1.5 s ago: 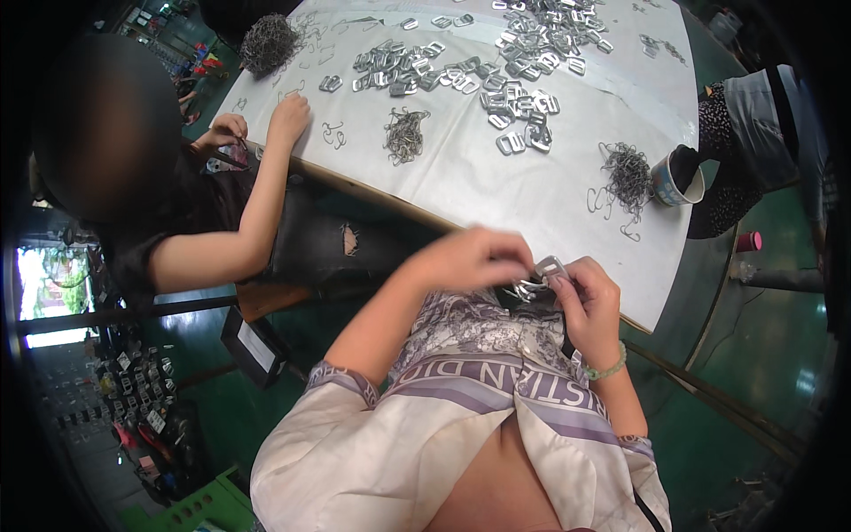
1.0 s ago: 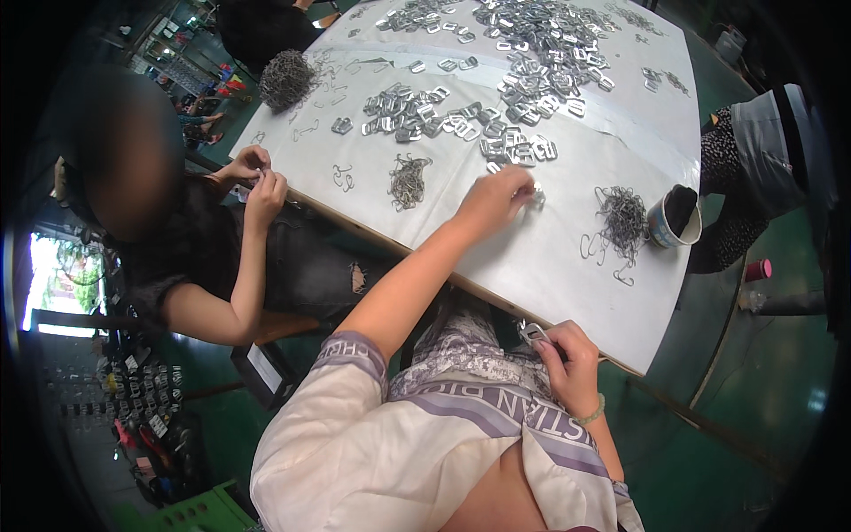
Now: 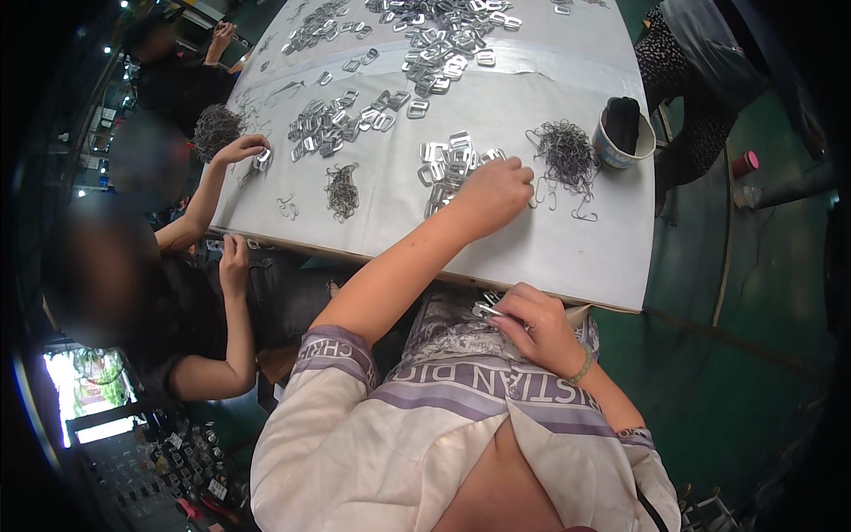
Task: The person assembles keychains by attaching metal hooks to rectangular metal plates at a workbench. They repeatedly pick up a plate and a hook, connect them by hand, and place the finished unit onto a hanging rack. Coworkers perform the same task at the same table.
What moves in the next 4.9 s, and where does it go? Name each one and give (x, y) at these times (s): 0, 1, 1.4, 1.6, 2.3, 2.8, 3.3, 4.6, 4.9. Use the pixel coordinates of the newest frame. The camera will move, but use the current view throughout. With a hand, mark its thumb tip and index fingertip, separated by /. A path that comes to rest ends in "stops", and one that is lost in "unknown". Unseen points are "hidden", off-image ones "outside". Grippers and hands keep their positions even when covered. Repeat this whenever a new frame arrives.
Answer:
rectangular metal plate: hidden hidden (481, 201) (481, 201) (509, 187) (478, 287) (498, 312) (489, 302) (479, 312)
wire S-hook: hidden hidden hidden hidden hidden hidden (554, 206) (485, 253) (489, 290)
left hand: (515, 200)/(519, 199) (521, 218)/(525, 215) (486, 320)/(488, 316) (486, 314)/(488, 311) (478, 316)/(480, 311) (485, 302)/(485, 294) (550, 222)/(555, 215) (478, 255)/(478, 250) (480, 300)/(476, 295)
right hand: (494, 324)/(499, 314) (507, 317)/(509, 307) (503, 317)/(503, 306) (500, 318)/(501, 305) (521, 192)/(526, 185) (503, 292)/(502, 286) (514, 315)/(516, 310) (508, 309)/(505, 300) (503, 310)/(499, 300)

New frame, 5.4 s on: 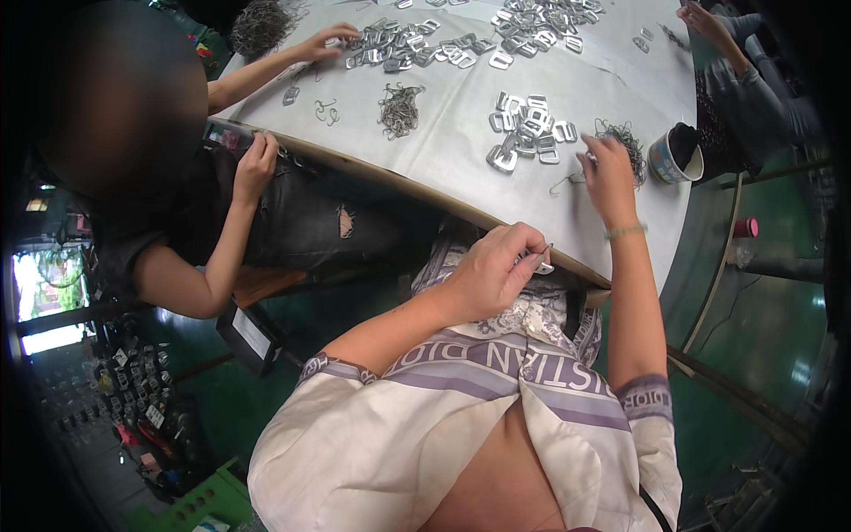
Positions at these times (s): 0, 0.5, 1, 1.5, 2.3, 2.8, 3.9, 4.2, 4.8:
chain of metal plates and hooks: (544, 266) (540, 255) (552, 253) (554, 261) (559, 256) (542, 269) (556, 252) (545, 260) (549, 266)
rectangular metal plate: (565, 132) (567, 193) (563, 244) (573, 258) (567, 259) (544, 271) hidden hidden hidden
rectangular metal plate: (548, 156) (548, 156) (548, 156) (548, 156) (548, 156) (546, 147) (561, 236) (556, 255) (554, 265)
wire S-hook: (561, 185) (561, 185) (561, 185) (570, 183) (573, 235) (547, 252) hidden hidden hidden
left hand: (533, 256)/(536, 251) (531, 249)/(532, 242) (534, 248)/(535, 240) (557, 179)/(554, 177) (554, 250)/(557, 241) (534, 258)/(533, 250) (536, 264)/(540, 255) (511, 176)/(522, 164) (584, 198)/(583, 193)
right hand: (583, 155)/(584, 140) (577, 193)/(575, 197) (569, 257)/(570, 251) (577, 272)/(579, 266) (562, 269)/(562, 261) (538, 154)/(548, 138) (567, 254)/(571, 244) (565, 277)/(567, 265) (561, 287)/(565, 275)

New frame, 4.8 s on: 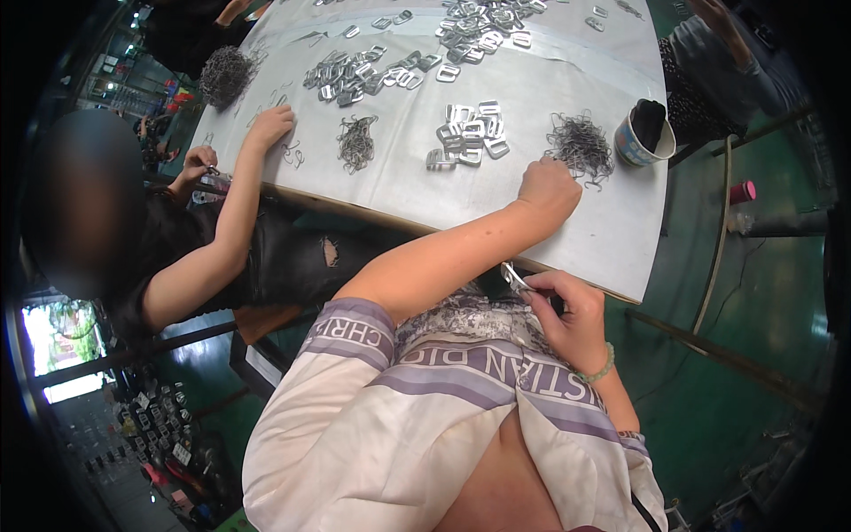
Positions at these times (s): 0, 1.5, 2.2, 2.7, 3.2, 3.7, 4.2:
chain of metal plates and hooks: (513, 278) (501, 273) (472, 262) (479, 277) (505, 274) (517, 271) (521, 271)
tangle of wire hooks: (581, 145) (523, 189) (566, 156) stops
rectangular metal plate: (515, 277) (503, 278) (457, 268) (464, 280) (493, 275) hidden hidden
rectangular metal plate: (497, 148) (497, 148) (497, 148) (492, 141) (508, 204) (519, 267) (531, 270)
wire S-hook: hidden (512, 261) (477, 236) (487, 257) (511, 253) hidden hidden
left hand: (555, 198)/(553, 193) (495, 274)/(495, 267) (459, 257)/(462, 247) (467, 272)/(468, 262) (492, 269)/(496, 261) (501, 274)/(506, 266) (530, 187)/(529, 183)
right hand: (529, 296)/(530, 285) (520, 282)/(522, 272) (580, 169)/(567, 145) (491, 150)/(510, 140) (530, 210)/(530, 195) (534, 282)/(534, 272) (546, 283)/(548, 274)

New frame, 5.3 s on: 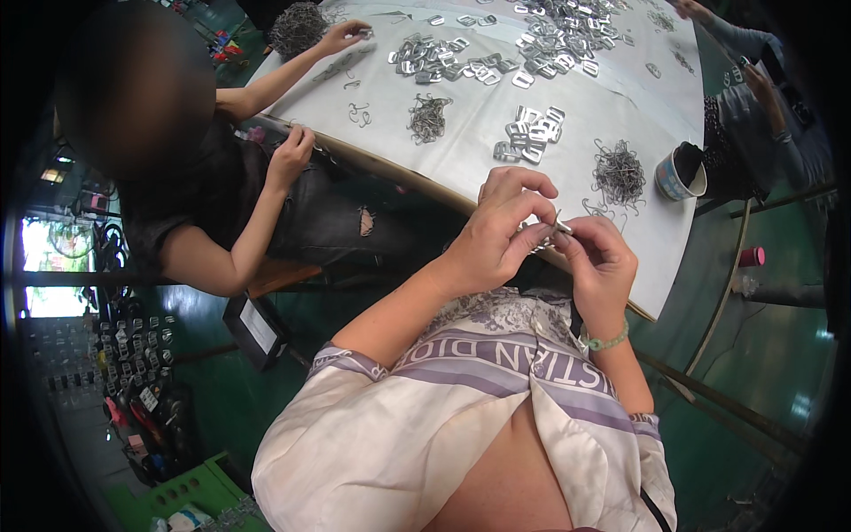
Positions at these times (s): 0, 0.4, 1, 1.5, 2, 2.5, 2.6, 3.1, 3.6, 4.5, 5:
chain of metal plates and hooks: (547, 239) (534, 223) (370, 161) (228, 257) (206, 408) (196, 477) (190, 492) (195, 513) (210, 499) (203, 498) (233, 513)
rectangular metal plate: (561, 229) (499, 231) (206, 99) (40, 219) (59, 398) hidden hidden hidden hidden hidden hidden
metal plate with wire hook: hidden hidden hidden hidden hidden hidden hidden hidden (306, 443) (269, 470) (289, 464)
wire S-hook: (556, 217) (533, 211) (110, 111) hidden hidden hidden hidden hidden hidden hidden hidden
left hand: (540, 225)/(545, 220) (511, 208)/(516, 194) (143, 114)/(138, 98) unknown
right hand: (560, 236)/(561, 229) (555, 223)/(557, 218) (513, 239)/(506, 191) (513, 230)/(506, 181) (523, 209)/(509, 167) (517, 205)/(511, 168) (514, 209)/(508, 170) (527, 204)/(513, 164) (527, 198)/(516, 160) (532, 198)/(515, 160) (525, 223)/(510, 173)

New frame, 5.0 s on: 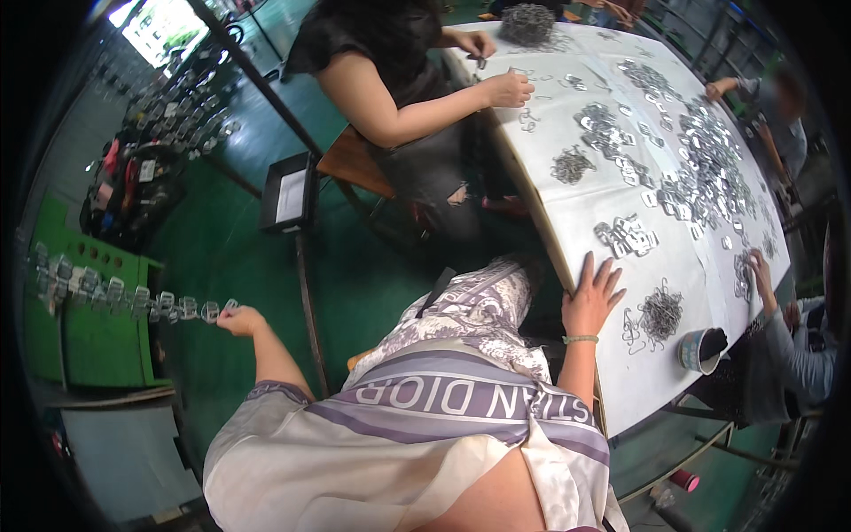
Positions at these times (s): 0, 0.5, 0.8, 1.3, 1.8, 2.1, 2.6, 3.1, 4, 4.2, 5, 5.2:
chain of metal plates and hooks: (140, 301) (148, 279) (131, 284) (131, 284) (131, 284) hidden hidden hidden hidden hidden hidden hidden
metal plate with wire hook: (229, 309) (223, 311) (285, 285) (462, 223) (583, 299) (573, 312) (567, 348) (566, 344) hidden hidden hidden hidden
rectangular metal plate: hidden hidden hidden (641, 256) (615, 276) (601, 295) (593, 338) (582, 336) (589, 340) (594, 339) (582, 338) (580, 342)
wire S-hook: hidden hidden hidden hidden hidden hidden hidden hidden (625, 313) (621, 315) (595, 329) (593, 336)
left hand: (229, 310)/(225, 311) (234, 304)/(230, 306) (279, 288)/(276, 287) (445, 225)/(448, 221) (581, 287)/(590, 284) (575, 301)/(580, 299) (621, 240)/(628, 235) (634, 236)/(645, 232) (622, 305)/(620, 306) (614, 314)/(615, 313) (582, 324)/(592, 326) (578, 330)/(586, 332)
right hand: (571, 296)/(593, 253) (587, 292)/(605, 252) (570, 296)/(598, 253) (637, 256)/(646, 251) (621, 281)/(623, 277) (605, 309)/(611, 297) (594, 356)/(602, 345) (580, 355)/(590, 344) (585, 359)/(599, 347) (588, 357)/(608, 345) (621, 329)/(638, 319) (623, 288)/(638, 280)

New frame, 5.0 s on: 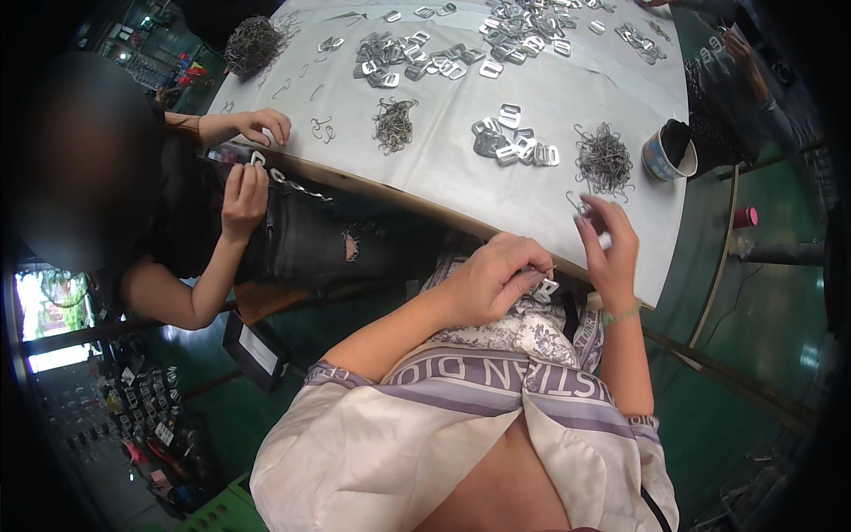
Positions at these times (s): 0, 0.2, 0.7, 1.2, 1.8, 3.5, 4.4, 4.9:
small heap of metal plates: (511, 140) (511, 140) (511, 140) (511, 140) (511, 140) (511, 140) (518, 128) (512, 159)
rectangular metal plate: (545, 289) (547, 292) (549, 263) (532, 267) hidden hidden hidden hidden
rectangular metal plate: (551, 156) (545, 155) (559, 227) (552, 267) (553, 284) (533, 268) hidden hidden
rectangular metal plate: hidden hidden hidden hidden (525, 172) (543, 220) (549, 270) (548, 278)
wire S-hook: (551, 269) (554, 274) (552, 247) hidden hidden hidden hidden hidden
left hand: (534, 275)/(545, 270) (536, 282)/(545, 279) (537, 260)/(542, 252) (516, 189)/(521, 175) (564, 211)/(562, 208) (523, 259)/(528, 253) (533, 146)/(525, 136) (588, 217)/(587, 215)
right hand: (578, 223)/(584, 199) (545, 170)/(552, 150) (568, 224)/(565, 233) (554, 280)/(558, 272) (556, 297)/(561, 288) (552, 236)/(549, 227) (560, 291)/(560, 279) (554, 301)/(556, 289)

